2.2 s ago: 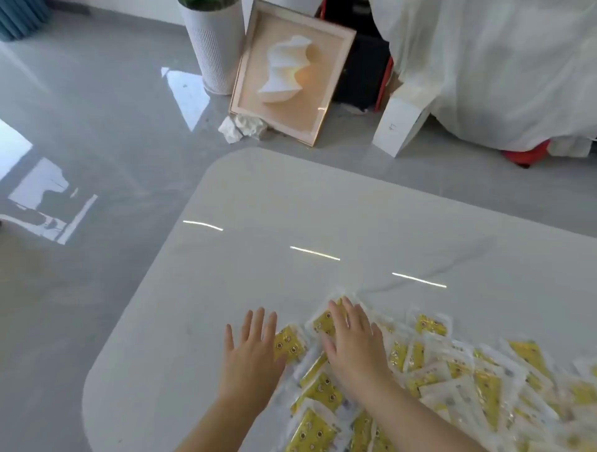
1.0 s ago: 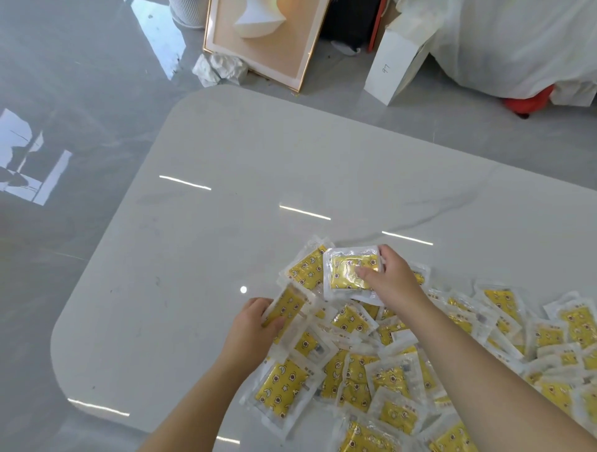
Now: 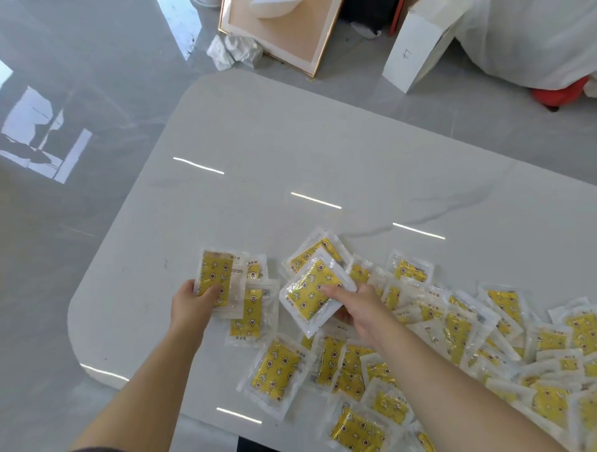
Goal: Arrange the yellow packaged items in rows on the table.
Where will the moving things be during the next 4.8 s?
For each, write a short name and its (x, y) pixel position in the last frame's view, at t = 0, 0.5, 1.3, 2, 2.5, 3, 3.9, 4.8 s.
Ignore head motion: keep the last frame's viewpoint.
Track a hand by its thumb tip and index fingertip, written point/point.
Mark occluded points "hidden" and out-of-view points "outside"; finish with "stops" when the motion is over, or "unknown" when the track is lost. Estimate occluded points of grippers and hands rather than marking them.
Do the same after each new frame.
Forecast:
yellow packets in clear wrappers: (222, 278) (219, 273) (231, 234) (256, 104) (244, 106) (243, 111) stops
yellow packets in clear wrappers: (315, 291) (255, 319) (317, 255) (317, 131) (331, 139) stops
yellow packets in clear wrappers: (315, 253) (315, 253) (315, 253) (315, 253) (315, 253) (315, 253) (302, 255) (212, 320)
yellow packets in clear wrappers: (276, 370) (276, 370) (276, 370) (276, 370) (276, 370) (276, 370) (276, 370) (263, 384)
left hand: (218, 286)/(214, 286) (217, 283)/(213, 283) (225, 248)/(216, 249) (254, 115)/(251, 106) (233, 113)/(232, 114) (261, 195)/(261, 190) (301, 265)/(287, 264) (209, 327)/(201, 326)
right hand: (315, 287)/(321, 286) (259, 306)/(260, 313) (322, 241)/(319, 239) (320, 121)/(323, 120) (339, 124)/(346, 126) (345, 195)/(345, 188) (353, 310)/(343, 295) (290, 386)/(274, 384)

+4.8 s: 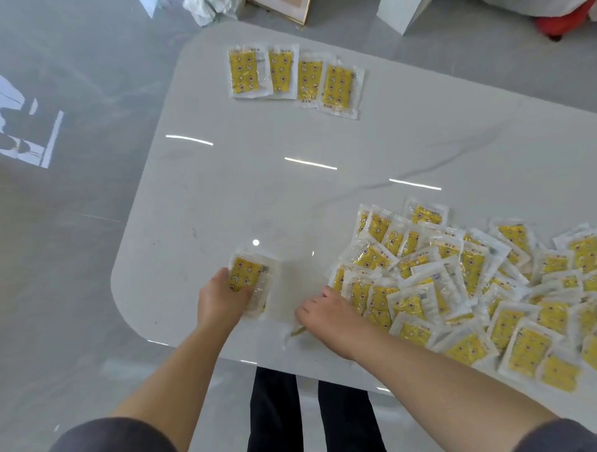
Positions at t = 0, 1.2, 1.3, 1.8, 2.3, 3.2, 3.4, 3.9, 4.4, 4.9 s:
yellow packets in clear wrappers: (249, 279) (319, 236) (320, 207) (298, 92) (306, 57) (268, 67) stops
yellow packets in clear wrappers: (303, 328) (402, 232) (402, 204) (382, 100) (372, 66) (382, 95) stops
yellow packets in clear wrappers: hidden hidden hidden hidden hidden (371, 260) (371, 260) (374, 250) (379, 247) (355, 234)
yellow packets in clear wrappers: hidden hidden hidden hidden hidden hidden hidden (418, 242) (414, 242) (396, 245)
left hand: (247, 285)/(239, 285) (326, 243)/(316, 237) (327, 214)/(318, 207) (305, 98)/(298, 93) (298, 53)/(294, 61) (343, 169)/(335, 156) (375, 236)/(362, 221) (368, 232)/(366, 235) (372, 219)/(372, 223) (343, 207)/(336, 213)
right hand: (328, 327)/(313, 327) (406, 228)/(412, 227) (404, 200)/(410, 204) (380, 99)/(384, 95) (371, 64)/(375, 67) (417, 180)/(416, 171) (425, 221)/(418, 213) (420, 239)/(410, 229) (410, 233)/(404, 220) (408, 230)/(400, 227)

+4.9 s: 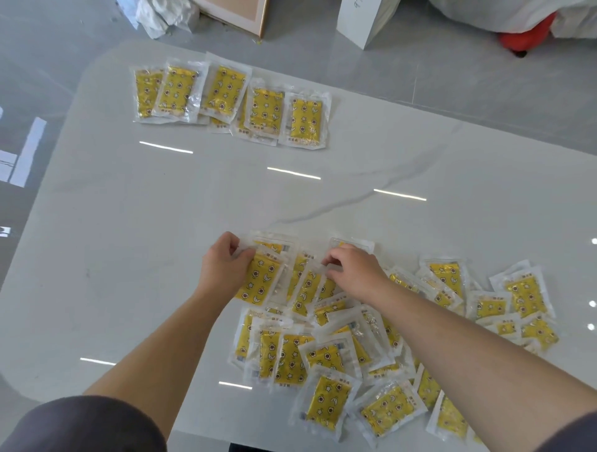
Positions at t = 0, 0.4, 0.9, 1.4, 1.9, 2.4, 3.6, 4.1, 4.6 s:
yellow packets in clear wrappers: (260, 277) (251, 278) (229, 241) (270, 134) (273, 106) (267, 95) (263, 101) stops
yellow packets in clear wrappers: (312, 287) (307, 284) (325, 245) (340, 151) (335, 126) (342, 131) (351, 130) stops
yellow packets in clear wrappers: hidden hidden hidden hidden hidden hidden (286, 319) (275, 311) (351, 286)
left hand: (250, 245)/(240, 254) (241, 249)/(230, 257) (207, 210)/(202, 216) (247, 96)/(243, 101) (251, 70)/(249, 70) (280, 158)/(295, 111) (265, 324)/(253, 311) (251, 280)/(239, 286) (281, 276)/(256, 257)
right hand: (327, 269)/(320, 265) (320, 268)/(326, 271) (317, 204)/(321, 207) (338, 110)/(333, 120) (355, 96)/(337, 88) (355, 131)/(345, 97) (313, 308)/(297, 286) (266, 313)/(282, 285) (342, 286)/(350, 287)

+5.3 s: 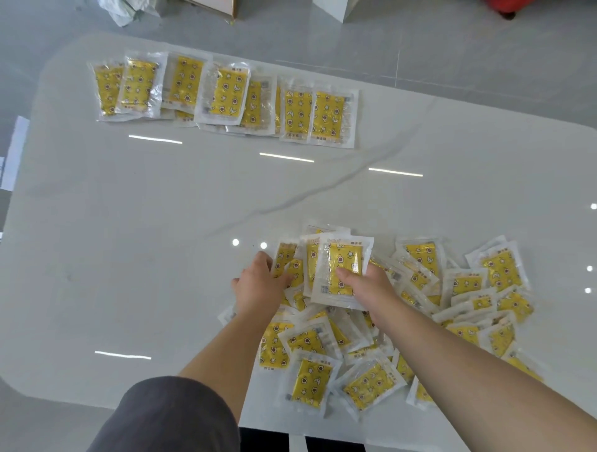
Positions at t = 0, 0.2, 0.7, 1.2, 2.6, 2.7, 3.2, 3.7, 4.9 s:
yellow packets in clear wrappers: (288, 265) (272, 262) (247, 145) (271, 94) (290, 106) stops
yellow packets in clear wrappers: (342, 268) (348, 268) (344, 166) (347, 110) (368, 120) stops
yellow packets in clear wrappers: hidden hidden (256, 308) (256, 308) (256, 308) (256, 308) (267, 304) (247, 298) (284, 317)
yellow packets in clear wrappers: hidden hidden hidden hidden hidden hidden (302, 302) (329, 278) (339, 308)
left hand: (291, 270)/(272, 271) (269, 261)/(261, 265) (248, 147)/(237, 141) (250, 68)/(245, 81) (293, 193)/(300, 169) (282, 228)/(289, 211) (278, 313)/(252, 294) (241, 286)/(234, 293) (292, 323)/(269, 321)
right hand: (335, 261)/(350, 259) (342, 261)/(358, 263) (341, 161)/(348, 158) (349, 107)/(351, 105) (384, 167)/(381, 145) (362, 199)/(353, 181) (304, 300)/(289, 295) (287, 300)/(291, 283) (333, 291)/(360, 285)

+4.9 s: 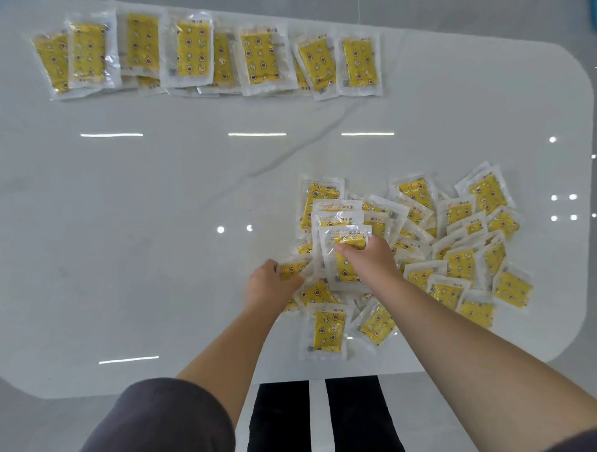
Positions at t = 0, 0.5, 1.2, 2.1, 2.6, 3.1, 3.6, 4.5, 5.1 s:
yellow packets in clear wrappers: (294, 273) (279, 261) (290, 147) (301, 57) stops
yellow packets in clear wrappers: (345, 253) (350, 248) (363, 163) (396, 75) (412, 80) stops
yellow packets in clear wrappers: hidden hidden hidden (354, 250) (354, 250) (354, 250) (325, 244) (318, 253) (321, 257)
yellow packets in clear wrappers: hidden hidden (331, 281) (331, 281) (331, 281) (331, 281) (331, 281) (327, 275) (360, 257)
left hand: (303, 277)/(280, 280) (273, 260)/(267, 258) (282, 133)/(288, 142) (341, 102)/(341, 70) (352, 143)/(347, 122) (328, 246)/(317, 226) (310, 239)/(307, 245) (297, 245)/(296, 256) (308, 232)/(304, 238)
right hand: (337, 239)/(360, 231) (342, 231)/(357, 225) (352, 143)/(350, 152) (390, 55)/(397, 60) (419, 92)/(427, 73) (371, 210)/(361, 206) (340, 258)/(349, 241) (328, 278)/(336, 258) (374, 240)/(379, 239)

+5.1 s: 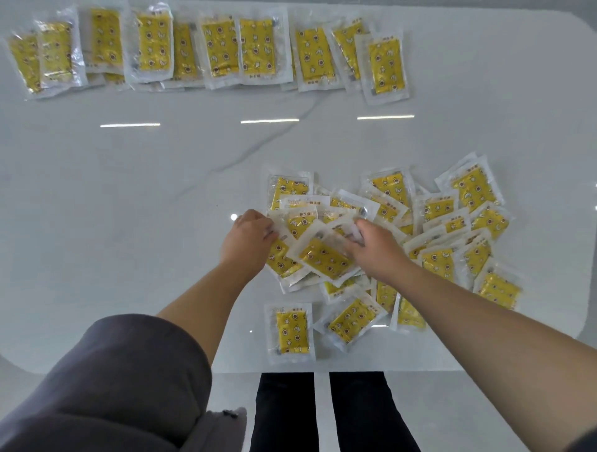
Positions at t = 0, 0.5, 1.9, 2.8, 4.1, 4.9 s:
yellow packets in clear wrappers: (283, 253) (301, 247) (295, 64) (253, 57) stops
yellow packets in clear wrappers: (326, 254) (352, 210) (375, 56) (398, 58) stops
yellow packets in clear wrappers: hidden hidden (336, 235) (336, 235) (329, 242) (322, 240)
left hand: (273, 228)/(271, 233) (306, 223)/(306, 221) (278, 15)/(286, 15) (286, 204)/(289, 196) (281, 205)/(268, 207) (275, 214)/(269, 213)
right hand: (338, 238)/(346, 236) (375, 203)/(376, 205) (389, 40)/(385, 42) (370, 168)/(363, 147) (340, 230)/(352, 230) (334, 240)/(348, 224)

